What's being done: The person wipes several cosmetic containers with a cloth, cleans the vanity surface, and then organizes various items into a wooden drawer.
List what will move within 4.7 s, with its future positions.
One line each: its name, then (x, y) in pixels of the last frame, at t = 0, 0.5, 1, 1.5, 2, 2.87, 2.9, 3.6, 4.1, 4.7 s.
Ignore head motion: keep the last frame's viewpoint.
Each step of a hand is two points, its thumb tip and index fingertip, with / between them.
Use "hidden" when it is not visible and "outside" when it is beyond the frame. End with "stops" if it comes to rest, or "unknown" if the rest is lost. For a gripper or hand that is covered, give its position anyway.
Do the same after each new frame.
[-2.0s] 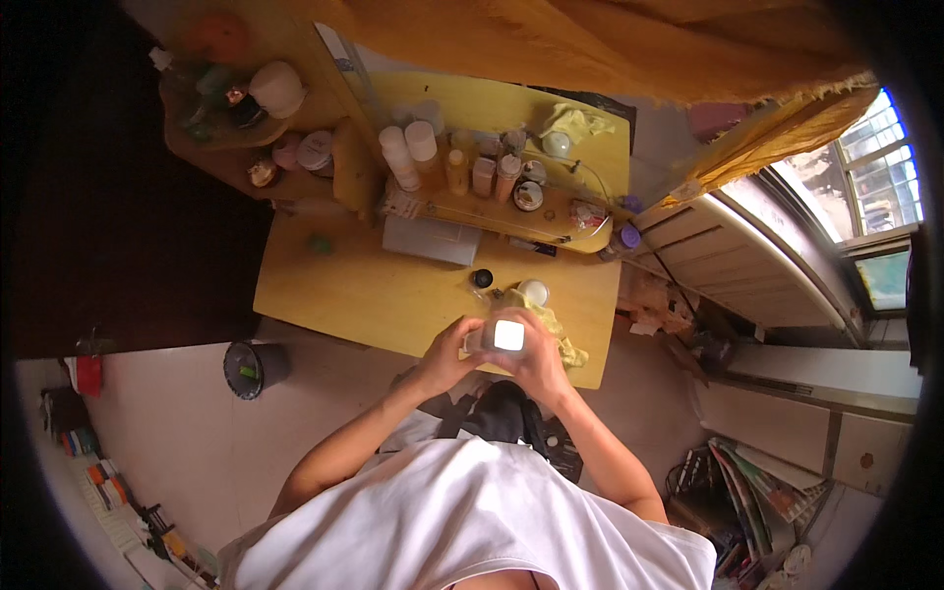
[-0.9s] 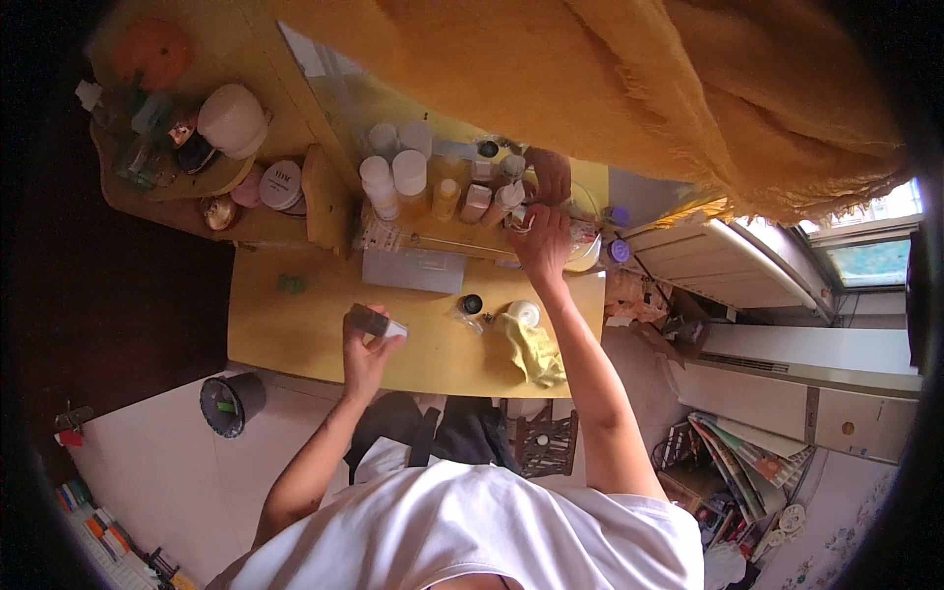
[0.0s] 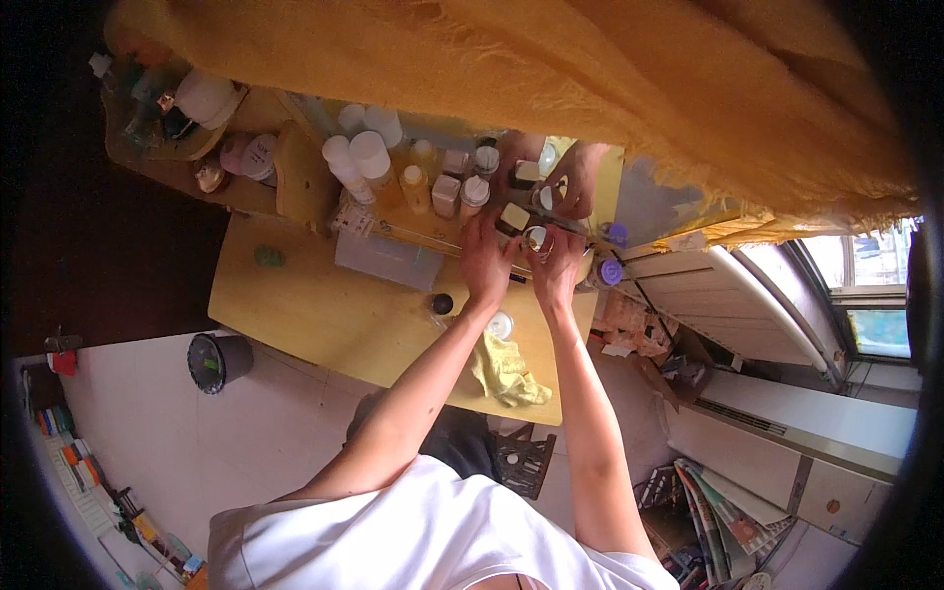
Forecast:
square bottle with gold cap: (512, 221) (503, 208) stops
small jar with silver lid: (538, 239) (528, 236) (517, 228) stops
yellow cloth: (506, 372) (506, 372) (506, 372) (504, 360) (534, 349) (536, 348) (536, 348) (536, 348) (536, 348) (513, 365)
small dark hair clip: (453, 320) (453, 320) (453, 320) (453, 320) (453, 320) (470, 339) (472, 341) (494, 331) (516, 262) hidden
left hand: (516, 240)/(494, 210) (510, 255)/(509, 235) (481, 317)/(488, 297) (386, 353)/(390, 336) (458, 317)/(462, 306) (455, 335)/(468, 333) (460, 333)/(474, 332) (480, 325)/(489, 318) (451, 339)/(459, 334) (420, 350)/(426, 346)
right hand: (534, 251)/(549, 227) (525, 249)/(541, 222) (530, 256)/(549, 237) (503, 374)/(510, 360) (528, 366)/(545, 356) (472, 347)/(473, 327) (474, 350)/(474, 330) (498, 342)/(500, 323) (525, 264)/(527, 251) (512, 374)/(524, 344)

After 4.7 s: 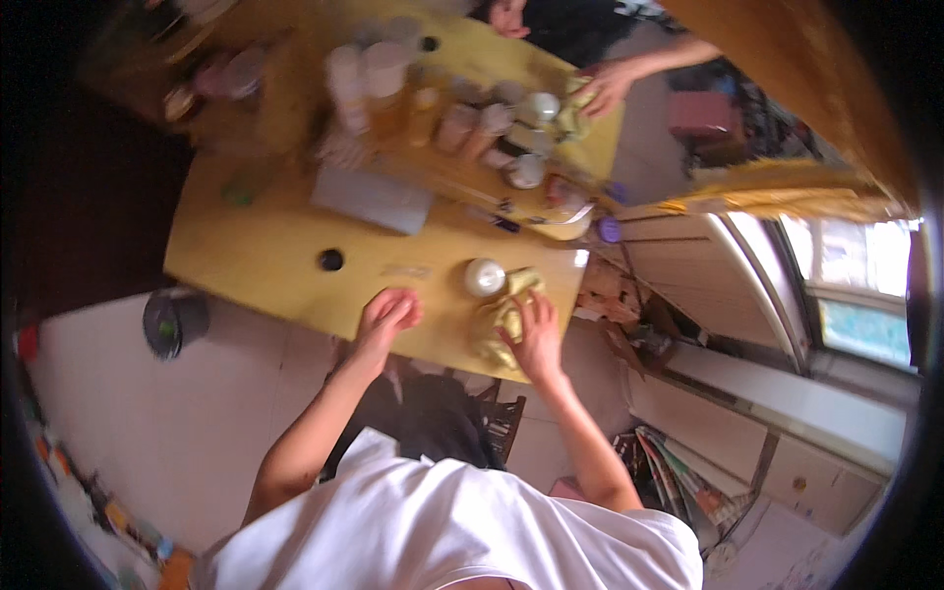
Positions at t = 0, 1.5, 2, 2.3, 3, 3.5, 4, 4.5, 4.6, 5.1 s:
yellow cloth: (506, 317) (492, 344) (502, 352) (508, 348) (470, 253) (416, 302) (288, 279) (535, 348) (579, 360) (556, 376)
round black lid: (330, 260) (330, 260) (330, 260) (330, 260) (330, 260) (314, 276) (238, 280) (436, 288) (457, 274) (463, 273)
round white jar: (484, 276) (525, 277) (544, 271) stops
clear plastic strip: (404, 271) (404, 271) (403, 274) (415, 282) hidden hidden hidden hidden hidden (448, 277)
left hand: (406, 300)/(412, 296) (514, 296)/(538, 267) (387, 334)/(400, 304) (398, 313)/(405, 302) (350, 296)/(334, 262) (334, 295)/(314, 270) (253, 296)/(240, 280) (432, 304)/(430, 276) (451, 288)/(452, 257) (422, 284)/(435, 258)
right hand: (501, 327)/(516, 295) (483, 379)/(488, 349) (485, 383)/(497, 353) (491, 382)/(502, 353) (437, 261)/(446, 239) (393, 326)/(394, 290) (272, 299)/(268, 266) (523, 367)/(534, 346) (568, 379)/(572, 371) (565, 400)/(557, 387)

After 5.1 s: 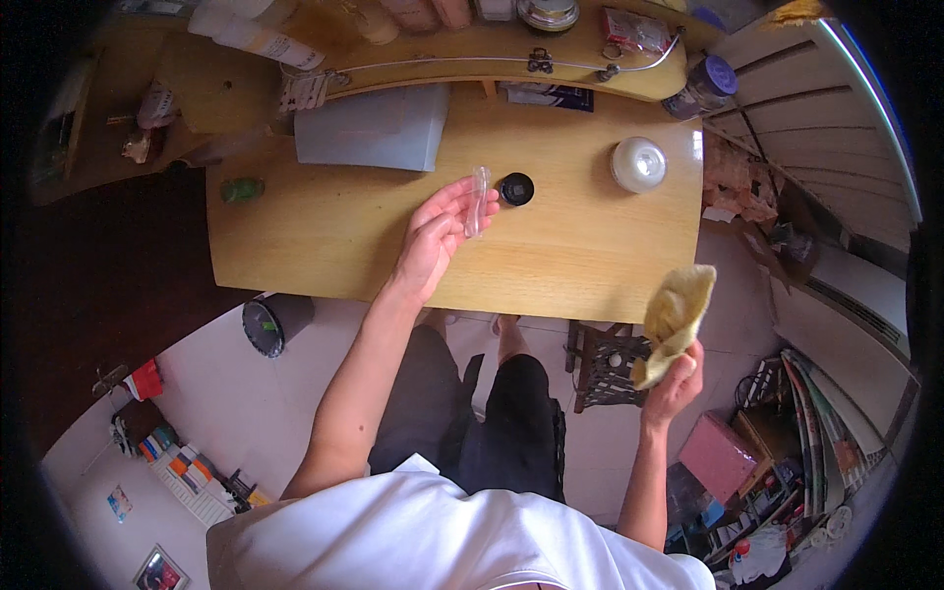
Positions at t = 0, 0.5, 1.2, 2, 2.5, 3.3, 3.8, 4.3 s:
yellow cloth: (676, 319) (608, 263) (608, 263) (608, 263) (608, 263) (608, 263) (608, 263) (609, 243)
clear plastic strip: (476, 202) (424, 254) (298, 273) (295, 275) hidden hidden hidden hidden
left hand: (462, 219)/(478, 181) (415, 281)/(418, 233) (294, 289)/(290, 267) (294, 282)/(303, 265) (263, 344)/(271, 338) (301, 356)/(304, 340) (304, 365)/(307, 347) (268, 219)/(247, 184)
right hand: (686, 357)/(678, 333) (433, 253)/(442, 230) (331, 272)/(334, 267) (318, 294)/(327, 274) (346, 302)/(354, 298) (289, 333)/(285, 311) (340, 330)/(365, 328) (626, 254)/(648, 224)

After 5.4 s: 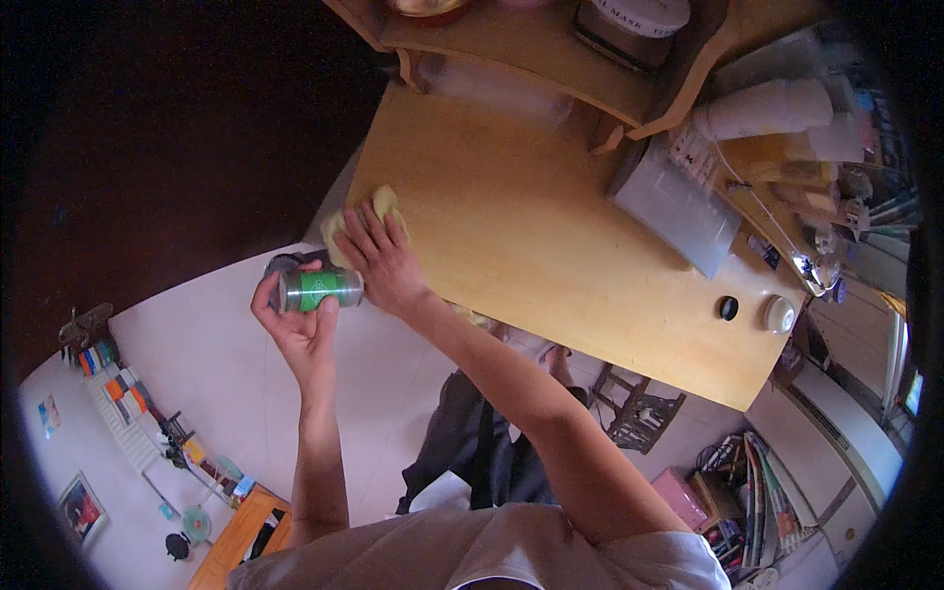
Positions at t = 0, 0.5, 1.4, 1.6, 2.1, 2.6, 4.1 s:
yellow cloth: (366, 229) (697, 367) (699, 427) (701, 420) (710, 354) stops
clear container with green label: (320, 289) (438, 296) (650, 264) (518, 136) hidden (243, 93) (268, 136)
left hand: (331, 299)/(277, 271) (456, 314)/(399, 261) (649, 339)/(641, 141) (564, 195)/(476, 61) unknown
right hand: (353, 275)/(341, 230) (689, 383)/(700, 365) (711, 423)/(717, 407) (706, 424)/(717, 403) (750, 359)/(785, 320) (779, 197)/(789, 83) unknown

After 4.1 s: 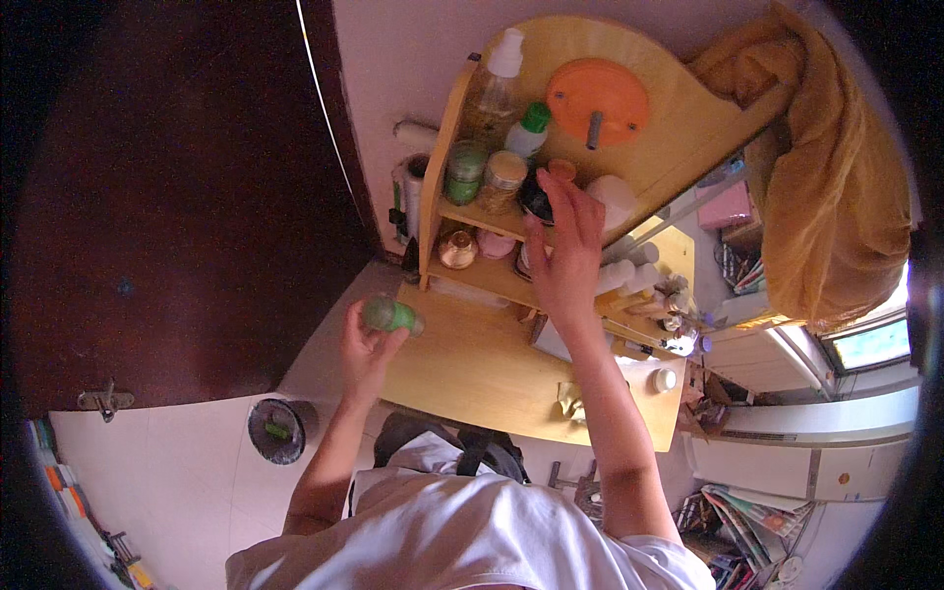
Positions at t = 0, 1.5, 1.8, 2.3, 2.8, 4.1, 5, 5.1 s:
clear container with green label: (391, 316) (499, 201) (507, 175) (498, 176) stops
clear jar with beige lid: (501, 180) (504, 269) (505, 268) (524, 273) (505, 289) (487, 260) (454, 238) (453, 234)
left hand: (402, 331)/(374, 296) (507, 221)/(487, 170) (512, 207)/(492, 168) (508, 249)/(511, 230) (464, 306)/(471, 282) (450, 291)/(455, 259) (454, 310)/(443, 286) (453, 312)/(446, 287)
right hand: (534, 219)/(544, 175) (500, 286)/(507, 256) (512, 298)/(516, 272) (505, 285)/(506, 255) (506, 300)/(515, 271) (481, 277)/(485, 249) (453, 256)/(461, 220) (452, 252)/(459, 216)

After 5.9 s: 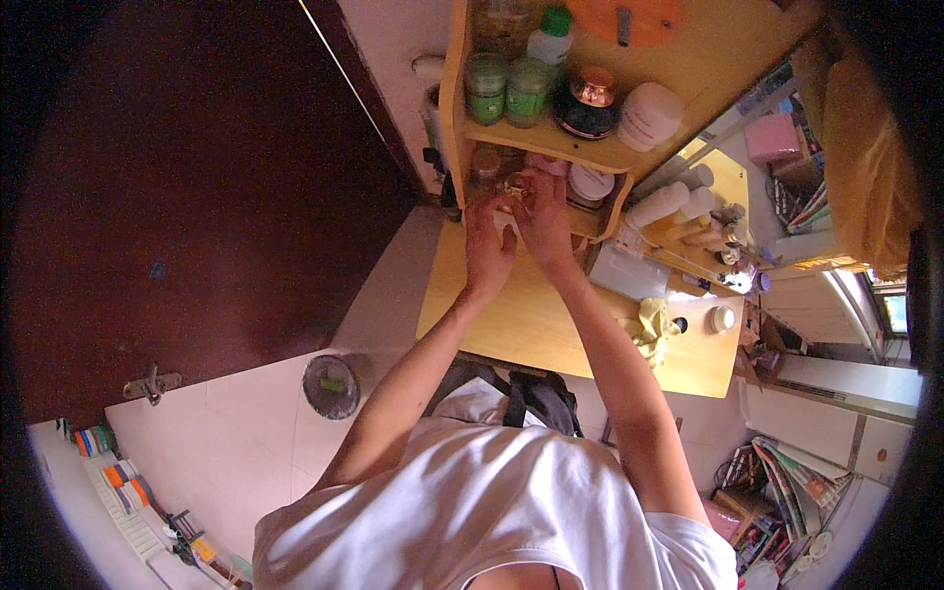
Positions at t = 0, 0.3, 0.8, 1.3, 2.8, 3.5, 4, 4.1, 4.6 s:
round gold jar: (513, 192) (515, 194) (517, 201) (541, 199) (518, 200) (510, 198) (537, 208) (529, 204) (527, 201)
pink jar: (546, 165) (540, 166) (525, 165) stops
dark jar with printed white lid: (590, 183) (590, 183) (596, 181) (590, 182) (567, 177) stops
left hand: (508, 229)/(500, 200) (514, 220)/(495, 187) (518, 223)/(495, 192) (548, 221)/(528, 190) (529, 219)/(499, 187) (520, 219)/(488, 190) (547, 226)/(520, 189) (543, 226)/(513, 190) (531, 251)/(492, 209)
right hand: (522, 199)/(530, 169) (543, 189)/(545, 162) (554, 190)/(555, 170) (584, 220)/(595, 193) (563, 225)/(586, 197) (541, 196)/(534, 165) (562, 238)/(565, 205) (569, 241)/(570, 211) (577, 274)/(583, 246)

